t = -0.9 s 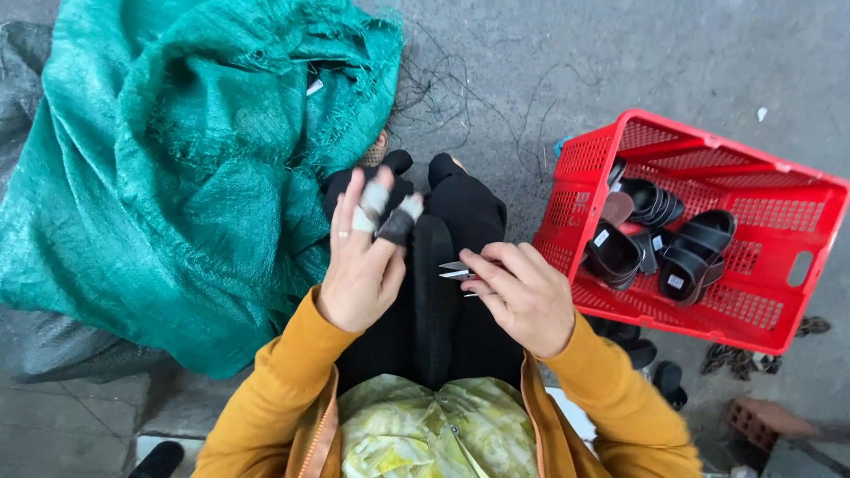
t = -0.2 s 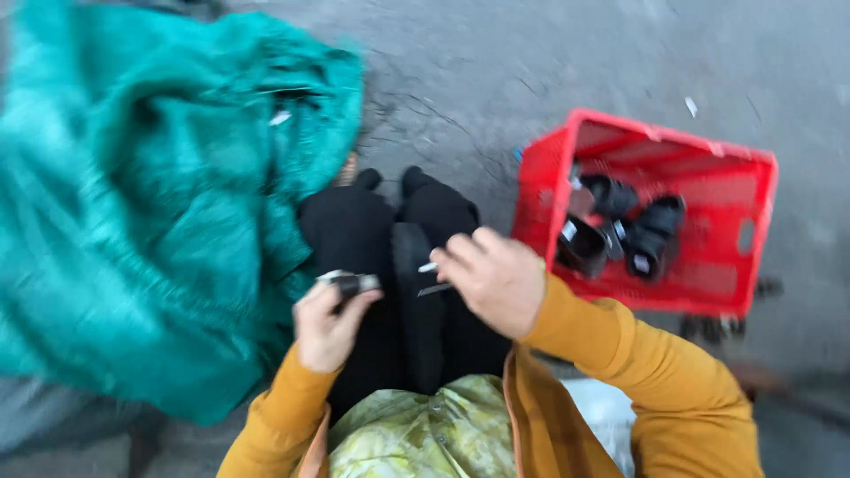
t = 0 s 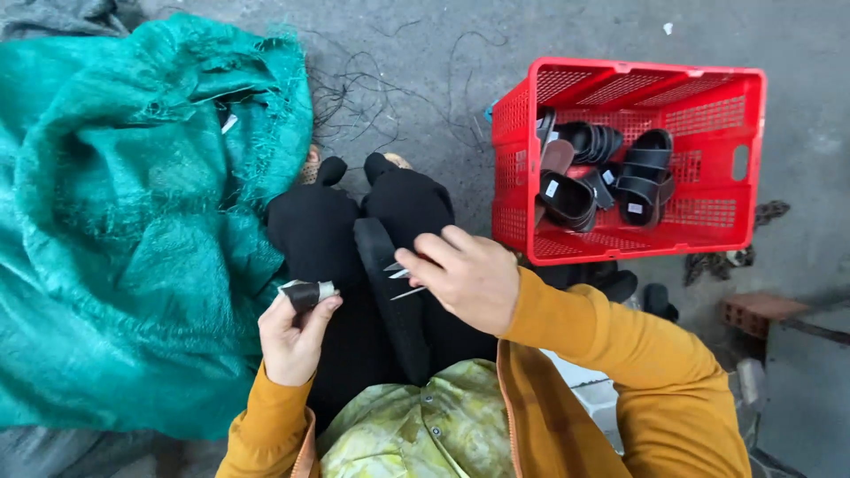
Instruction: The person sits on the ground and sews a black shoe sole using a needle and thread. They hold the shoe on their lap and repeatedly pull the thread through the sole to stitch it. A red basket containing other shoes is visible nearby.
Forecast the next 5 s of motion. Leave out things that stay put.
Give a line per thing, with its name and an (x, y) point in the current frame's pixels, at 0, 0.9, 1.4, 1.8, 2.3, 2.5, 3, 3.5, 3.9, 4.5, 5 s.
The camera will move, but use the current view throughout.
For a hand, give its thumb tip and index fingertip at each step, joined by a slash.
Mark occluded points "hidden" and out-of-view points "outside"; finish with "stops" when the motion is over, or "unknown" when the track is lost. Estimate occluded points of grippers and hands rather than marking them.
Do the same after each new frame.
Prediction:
black sandal: (393, 300) (393, 300) (398, 310) (431, 298) (408, 282) (399, 283) (413, 284) (409, 285) (415, 313) (512, 460) outside
metal thread snips: (398, 271) (559, 246) (550, 259) (582, 270) stops
wooden-handled stitching awl: (412, 292) hidden hidden (490, 297) (454, 318) (476, 299) (456, 353) (447, 351) (441, 371) hidden hidden
left hand: (338, 303)/(334, 292) (296, 272)/(295, 260) (411, 293)/(371, 223) (437, 404)/(439, 405) (444, 387)/(405, 329) (452, 368)/(401, 312) (449, 378)/(414, 317) (451, 376)/(418, 325) (457, 402)/(428, 343) (494, 455)/(494, 432) outside
right hand: (407, 274)/(399, 249) (558, 256)/(568, 244) (549, 268)/(579, 249) (503, 269)/(486, 253) (436, 282)/(431, 243) (442, 307)/(458, 249) (475, 361)/(439, 345) (468, 359)/(443, 345) (459, 388)/(453, 367) unknown

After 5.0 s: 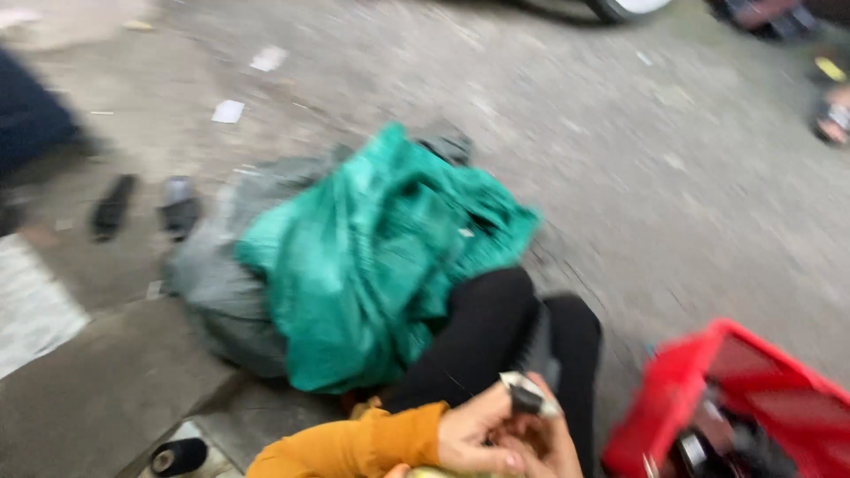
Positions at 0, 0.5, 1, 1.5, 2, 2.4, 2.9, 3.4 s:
wooden-handled stitching awl: hidden (530, 441) (525, 402) (553, 409) (577, 415) (594, 420) (576, 429) (557, 400)
black sewing thread: hidden (475, 386) (494, 396) (512, 397) (531, 398) (479, 391) (435, 353) (441, 345)
left hand: (518, 462)/(549, 414) (471, 334)/(470, 319) (491, 386)/(478, 381) (491, 417)/(477, 415) (429, 350)/(413, 346) (362, 304)/(361, 305) (519, 418)/(517, 365) (521, 418)/(518, 363)
right hand: (526, 437)/(527, 409) (546, 434)/(543, 423) (522, 412)/(531, 396) (564, 435)/(555, 429) (825, 447)/(834, 407) (615, 443)/(610, 422) (567, 425)/(560, 414) (554, 403)/(530, 380)

